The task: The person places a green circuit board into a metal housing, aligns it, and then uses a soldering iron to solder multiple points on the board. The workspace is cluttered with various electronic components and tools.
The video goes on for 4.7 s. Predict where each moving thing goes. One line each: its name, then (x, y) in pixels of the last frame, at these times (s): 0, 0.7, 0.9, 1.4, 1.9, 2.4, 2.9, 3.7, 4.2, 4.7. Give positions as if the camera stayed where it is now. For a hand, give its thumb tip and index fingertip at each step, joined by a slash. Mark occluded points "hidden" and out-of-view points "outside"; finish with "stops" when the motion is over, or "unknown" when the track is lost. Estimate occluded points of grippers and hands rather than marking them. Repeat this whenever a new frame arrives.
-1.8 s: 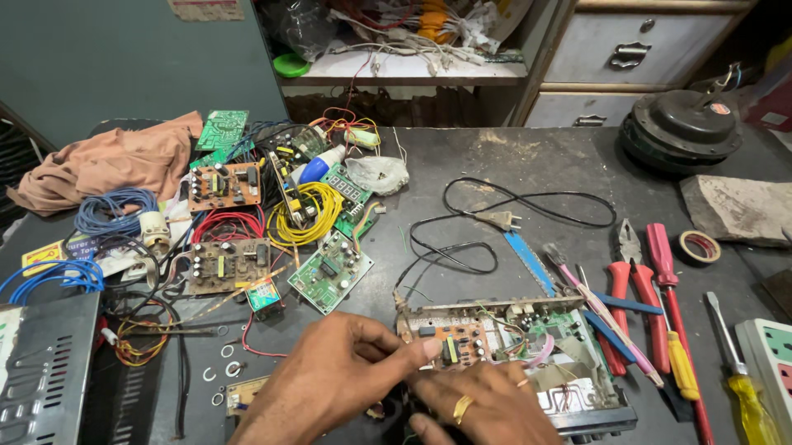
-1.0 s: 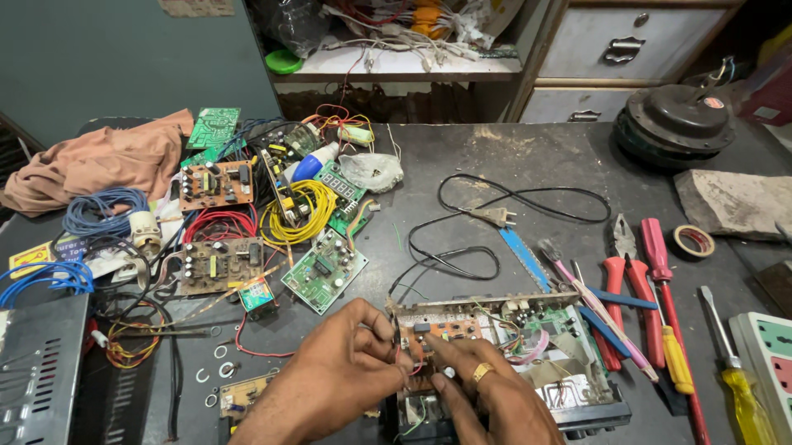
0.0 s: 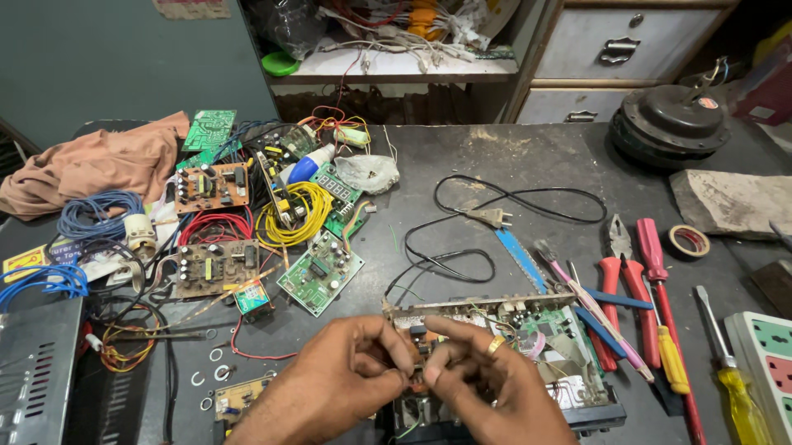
black power cord with plug: (468, 226) (471, 226) (469, 226) (468, 228) (468, 226) (468, 227) (468, 226) (434, 232) (368, 270) (428, 253)
left hand: (407, 382)/(405, 374) (410, 360)/(401, 360) (392, 357)/(378, 354) (397, 349)/(380, 347) (392, 343)/(381, 338) (391, 341)/(381, 339) (394, 346)/(388, 335) (360, 360)/(353, 345) (292, 411)/(290, 404) (358, 382)/(354, 378)
right hand: (432, 377)/(434, 326) (457, 359)/(457, 315) (447, 359)/(455, 321) (441, 370)/(445, 329) (441, 369)/(444, 325) (440, 372)/(444, 325) (445, 375)/(443, 324) (512, 336)/(514, 320) (724, 320)/(679, 319) (755, 296)/(715, 297)

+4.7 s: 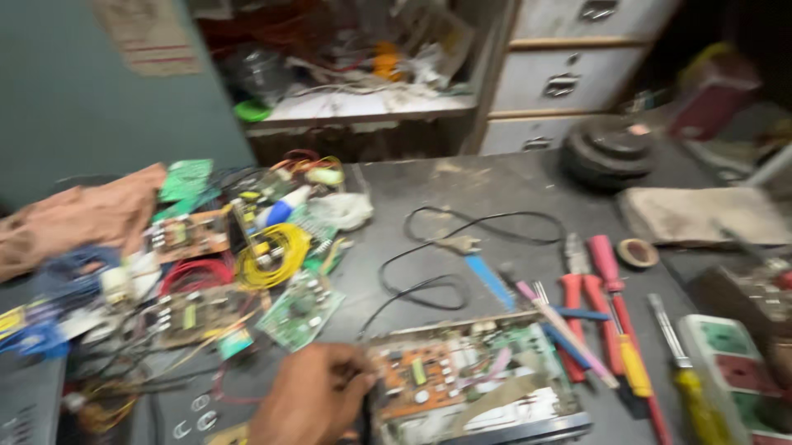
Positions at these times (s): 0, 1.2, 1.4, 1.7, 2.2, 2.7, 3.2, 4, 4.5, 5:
red-handled soldering iron: hidden (532, 387) (520, 386) (506, 387) (499, 386) (496, 387) (496, 384) (491, 386) (500, 382) (517, 370)
black power cord with plug: (437, 251) (477, 222) stops
left hand: (367, 378)/(364, 374) (400, 339)/(392, 340) (400, 339)/(392, 340) (400, 339)/(392, 340) (400, 340)/(392, 338) (399, 339)/(391, 338) (398, 338)/(392, 337) (398, 339)/(390, 335) (399, 340)/(391, 341) (389, 340)/(395, 345)
right hand: (769, 294)/(727, 296) (558, 383)/(570, 399) (540, 378)/(554, 395) (527, 385)/(538, 401) (515, 382)/(530, 394) (511, 388)/(522, 396) (505, 379)/(516, 386) (507, 388)/(513, 397) (516, 380)/(528, 391) (534, 368)/(537, 376)

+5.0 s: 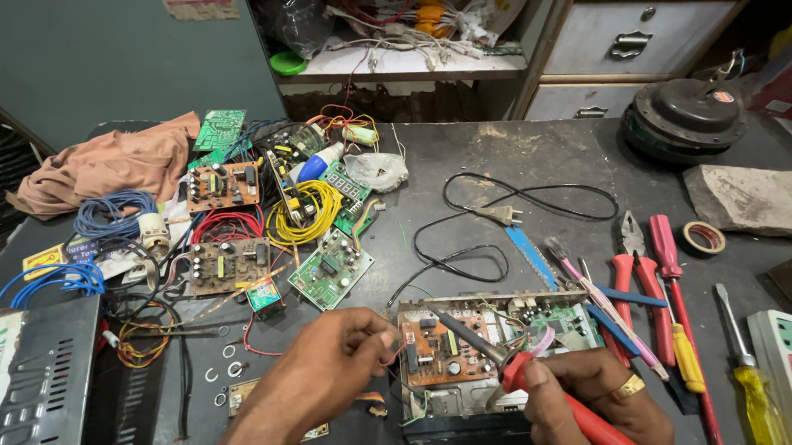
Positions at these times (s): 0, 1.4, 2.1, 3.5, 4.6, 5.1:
red-handled soldering iron: (519, 371) (526, 364) (530, 360) (531, 361) (514, 384) (509, 388)
left hand: (390, 341)/(396, 345) (395, 427)/(384, 426) (413, 396)/(408, 382) (407, 379)/(403, 365) (402, 339)/(395, 311) (400, 337)/(393, 311)
right hand: (536, 369)/(539, 377) (543, 359)/(545, 365) (548, 358)/(552, 361) (552, 360)/(555, 363) (533, 371)/(546, 387) (526, 377)/(538, 388)

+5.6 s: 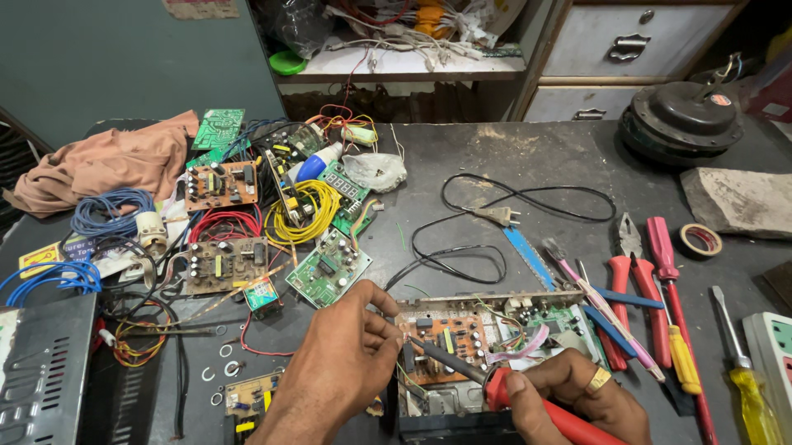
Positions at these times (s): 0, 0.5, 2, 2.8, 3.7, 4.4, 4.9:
right hand: (516, 382)/(527, 390) (518, 385)/(529, 394) (513, 386)/(523, 392) (532, 374)/(545, 384) (514, 389)/(526, 393) (506, 382)/(516, 387) (504, 387)/(515, 391)

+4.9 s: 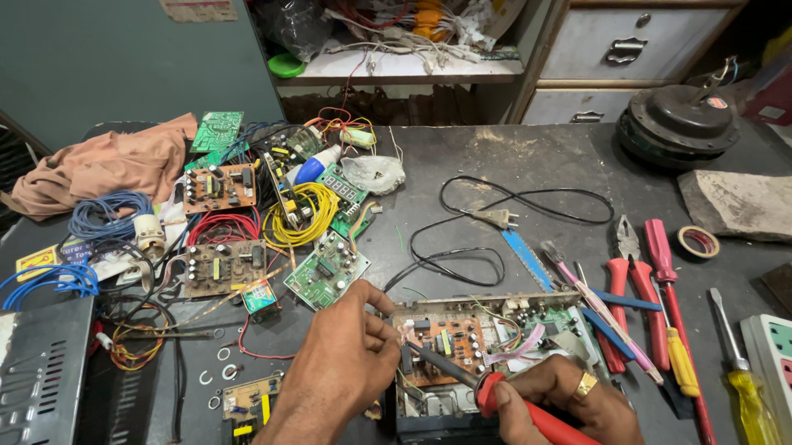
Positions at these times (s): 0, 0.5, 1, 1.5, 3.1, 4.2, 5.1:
red-handled soldering iron: (490, 393) (489, 393) (500, 387) (529, 369) hidden hidden hidden
left hand: (395, 342)/(385, 309) (394, 344)/(384, 311) (398, 345)/(384, 310) (396, 343)/(384, 308) (394, 354)/(374, 344) (410, 335)/(396, 338) (428, 311)/(401, 286)
right hand: (502, 389)/(512, 392) (502, 390)/(510, 396) (517, 377)/(531, 387) (546, 364)/(554, 365) (784, 267)/(764, 275) (514, 352)/(515, 340) (503, 362)/(503, 346)

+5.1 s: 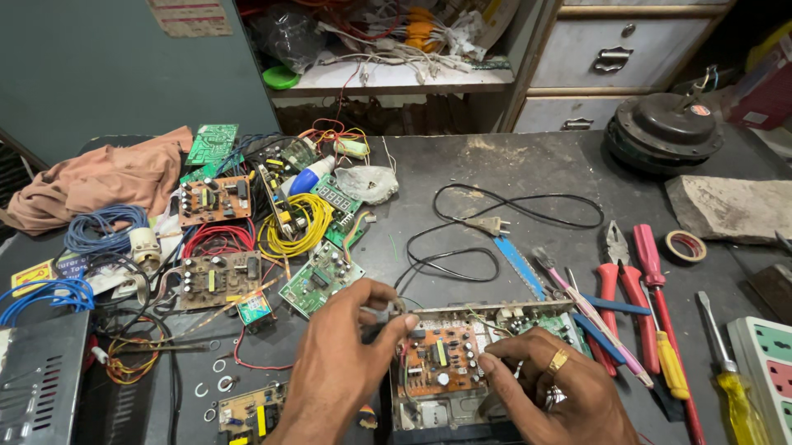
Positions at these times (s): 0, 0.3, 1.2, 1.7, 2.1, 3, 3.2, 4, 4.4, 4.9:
left hand: (414, 322)/(389, 298) (395, 326)/(390, 290) (395, 319)/(406, 295) (392, 321)/(407, 294) (391, 321)/(406, 295) (393, 325)/(406, 300) (393, 325)/(404, 298) (390, 321)/(383, 308) (399, 314)/(388, 303) (438, 321)/(427, 302)
right hand: (488, 371)/(489, 355) (490, 373)/(490, 359) (487, 369)/(489, 353) (495, 366)/(497, 350) (570, 305)/(570, 303) (559, 311)/(563, 304) (580, 303)/(585, 299) (575, 314)/(576, 303) (566, 310)/(571, 298) (506, 365)/(504, 338)

